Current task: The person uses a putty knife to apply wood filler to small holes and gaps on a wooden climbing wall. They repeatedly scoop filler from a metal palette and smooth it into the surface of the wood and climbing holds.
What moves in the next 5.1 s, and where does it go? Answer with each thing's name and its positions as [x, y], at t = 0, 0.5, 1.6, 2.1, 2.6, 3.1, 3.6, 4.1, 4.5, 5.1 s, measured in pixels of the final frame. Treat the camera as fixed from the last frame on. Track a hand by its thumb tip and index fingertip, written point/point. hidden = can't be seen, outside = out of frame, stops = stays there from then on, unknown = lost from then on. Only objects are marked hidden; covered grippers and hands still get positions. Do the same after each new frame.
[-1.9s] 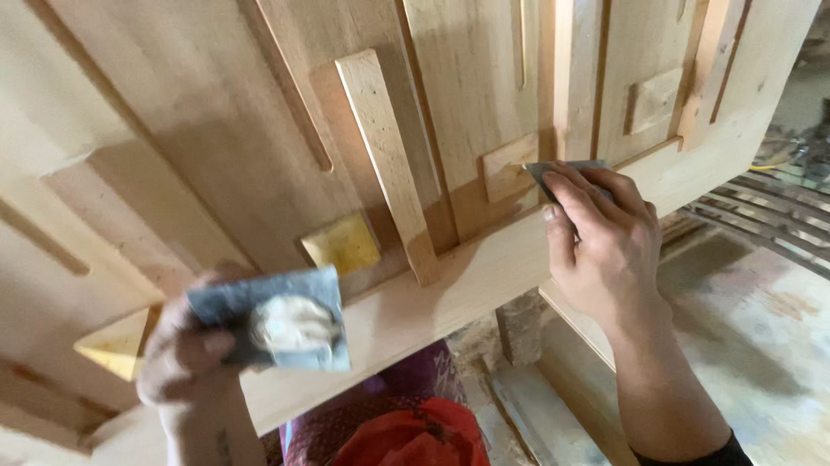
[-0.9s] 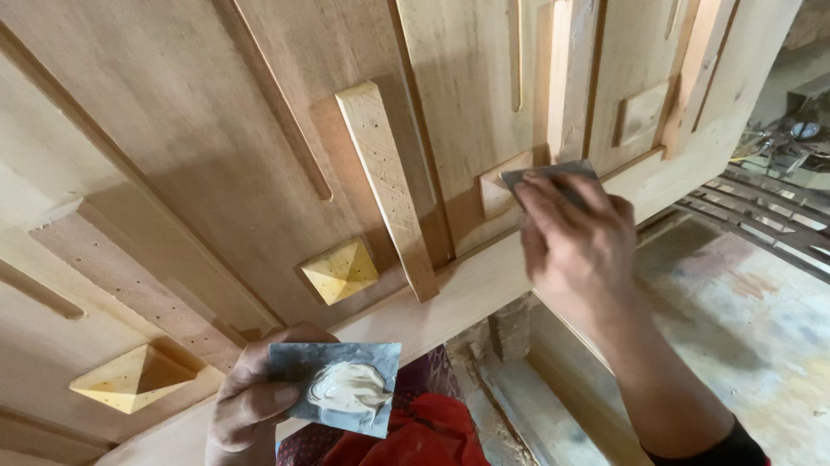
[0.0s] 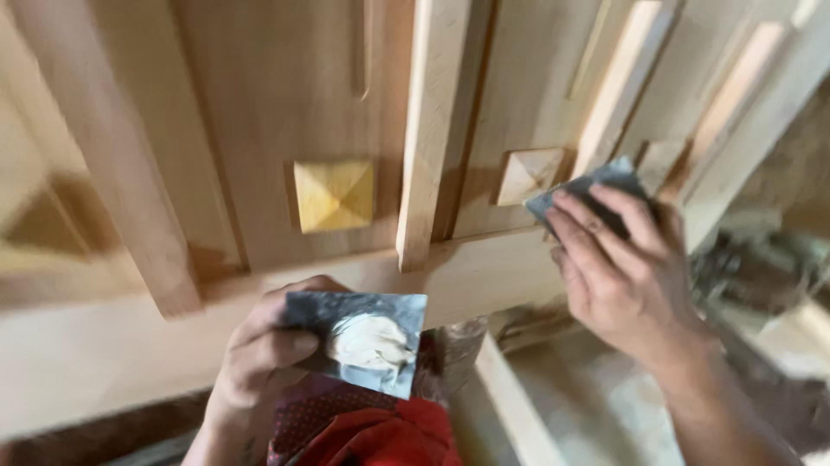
metal palette with wood filler: [354, 339] [280, 342] [119, 250] [195, 289] [212, 293] [227, 328] [219, 305] [212, 294] [203, 302] [195, 309]
flat metal putty scraper: [586, 198] [561, 170] [494, 310] [505, 312] outside outside outside outside outside outside
left hand: [296, 347]/[337, 328] [193, 367]/[246, 308] [17, 276]/[45, 232] [167, 319]/[161, 262] [245, 324]/[232, 324] [254, 354]/[231, 320] [256, 335]/[232, 301] [250, 319]/[224, 289] [244, 321]/[209, 301] [238, 330]/[202, 308]
right hand: [549, 245]/[548, 215] [520, 237]/[495, 207] [493, 373]/[490, 315] [507, 337]/[480, 295] [197, 207]/[104, 187] outside outside outside outside outside

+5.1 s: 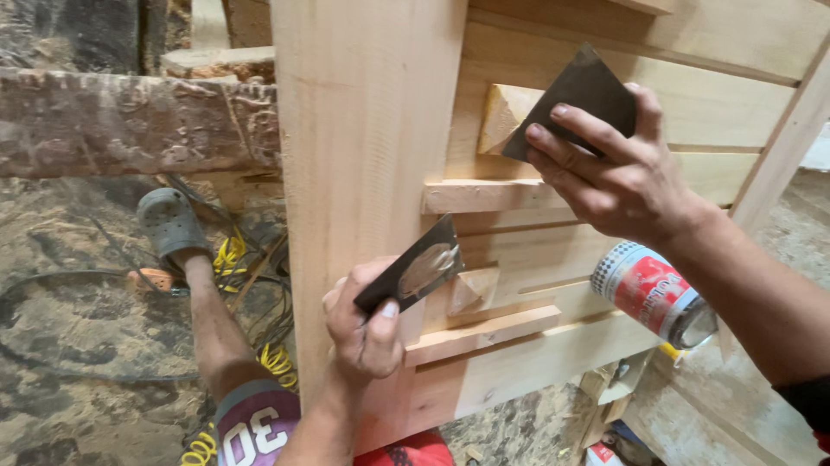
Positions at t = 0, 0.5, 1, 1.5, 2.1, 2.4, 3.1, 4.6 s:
metal palette with wood filler: [415, 269] [420, 268] [423, 266] [420, 261] [416, 254] [416, 250] [415, 254] outside
flat metal putty scraper: [577, 110] [591, 125] [575, 144] [554, 155] [530, 130] [539, 126] [562, 127] outside
left hand: [389, 302]/[400, 264] [394, 299]/[403, 263] [396, 296]/[408, 261] [394, 291]/[406, 256] [390, 283]/[404, 246] [391, 281]/[403, 245] [388, 285]/[402, 250] outside
right hand: [548, 176]/[537, 162] [566, 170]/[558, 148] [540, 179]/[542, 149] [521, 200]/[522, 165] [518, 158]/[520, 131] [517, 169]/[513, 139] [530, 178]/[524, 156] outside

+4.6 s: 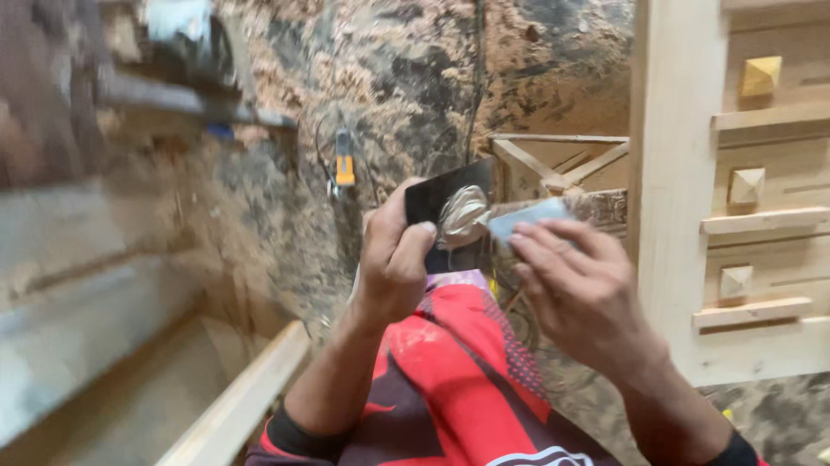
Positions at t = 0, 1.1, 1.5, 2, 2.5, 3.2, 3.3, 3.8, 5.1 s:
metal palette with wood filler: [450, 214] outside outside outside [826, 45] [821, 36] [827, 33] outside outside
flat metal putty scraper: [529, 223] [715, 201] outside outside outside outside outside outside [805, 182]
left hand: [425, 223]/[446, 197] outside outside outside outside/[823, 34] outside/[817, 26] outside/[823, 23] outside/[829, 22] outside
right hand: [524, 263]/[520, 237] [728, 223]/[709, 196] outside outside outside [828, 176]/[829, 174] outside/[828, 176] outside [802, 167]/[805, 165]

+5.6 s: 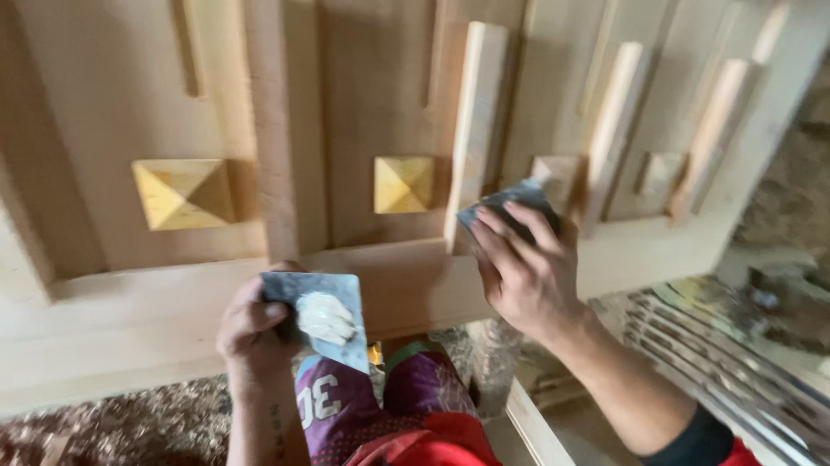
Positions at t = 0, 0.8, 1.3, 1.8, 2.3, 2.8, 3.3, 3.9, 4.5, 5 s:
metal palette with wood filler: [319, 317] [355, 323] [389, 311] [400, 269] [435, 269] [397, 250] [360, 255] [354, 262] [363, 260] [361, 266]
flat metal putty scraper: [508, 212] [503, 202] [533, 175] [481, 295] [542, 265] [530, 252] [529, 210] [519, 217] [511, 226] [526, 232]
left hand: [263, 315]/[302, 285] [314, 333]/[343, 304] [347, 321]/[372, 293] [367, 290]/[381, 257] [405, 290]/[421, 262] [379, 275]/[382, 257] [335, 284]/[330, 256] [327, 291]/[329, 256] [334, 289]/[339, 254] [330, 291]/[337, 250]
right hand: [475, 239]/[475, 220] [468, 237]/[468, 217] [497, 205]/[498, 190] [510, 323]/[484, 287] [535, 307]/[535, 281] [521, 280]/[516, 267] [493, 245]/[491, 229] [487, 252]/[483, 236] [486, 270]/[481, 253] [494, 268]/[489, 247]

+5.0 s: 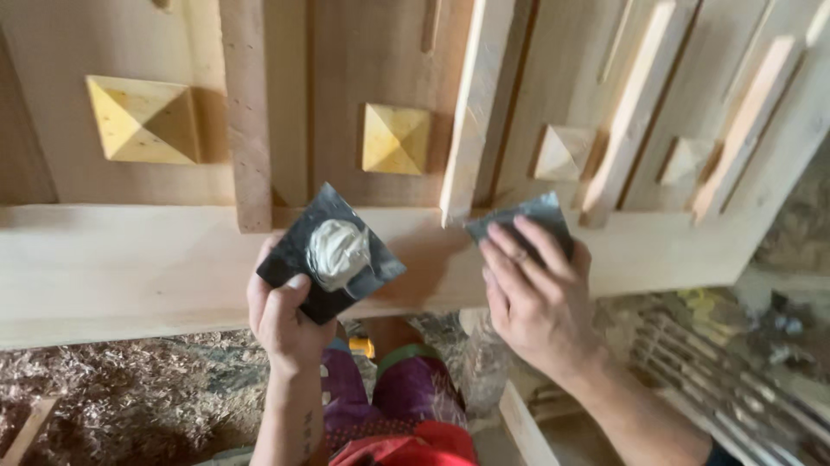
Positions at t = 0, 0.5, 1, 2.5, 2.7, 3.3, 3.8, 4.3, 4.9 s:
metal palette with wood filler: [329, 255] [337, 243] [235, 246] [280, 185] [178, 127] [163, 179] [153, 175] stops
flat metal putty scraper: [521, 225] [454, 279] [376, 262] [391, 272] [456, 254] [486, 228] [474, 265] [466, 244] [476, 240]
left hand: [291, 283]/[302, 234] [292, 275]/[295, 216] [184, 268]/[221, 226] [227, 202]/[247, 162] [99, 162]/[139, 123] [87, 208]/[131, 165] [65, 214]/[104, 182] [71, 212]/[101, 196] [73, 209]/[89, 187]
right hand: [482, 263]/[478, 239] [442, 304]/[435, 267] [379, 318]/[374, 280] [396, 300]/[391, 273] [459, 276]/[463, 242] [458, 253]/[456, 224] [477, 283]/[480, 254] [466, 263]/[473, 241] [476, 267]/[481, 237]

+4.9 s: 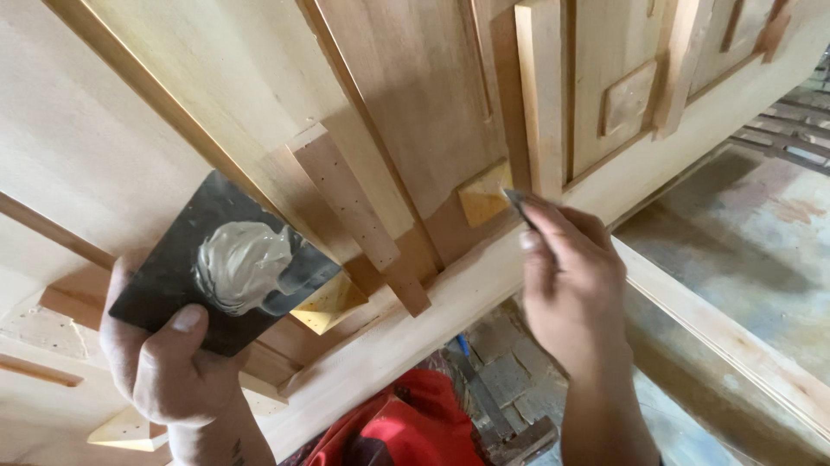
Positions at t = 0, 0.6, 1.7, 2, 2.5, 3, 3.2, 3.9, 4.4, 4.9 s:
metal palette with wood filler: [226, 264] [218, 265] [299, 343] [296, 344] [281, 334] [299, 416] outside outside [293, 377] [270, 324]
flat metal putty scraper: [521, 210] [515, 192] [404, 99] [402, 104] [329, 235] [336, 401] outside outside [264, 434] [140, 308]
left hand: [185, 318]/[188, 298] [174, 328]/[191, 284] [278, 366]/[288, 338] [273, 362]/[288, 331] [268, 359]/[274, 324] [290, 436]/[277, 395] outside outside [310, 388]/[296, 375] [288, 333]/[275, 324]
right hand: [529, 236]/[525, 205] [507, 222]/[500, 199] [441, 185]/[400, 161] [438, 177]/[399, 154] [365, 290]/[333, 241] [374, 454]/[348, 414] outside outside [272, 456]/[254, 435] [122, 321]/[124, 303]

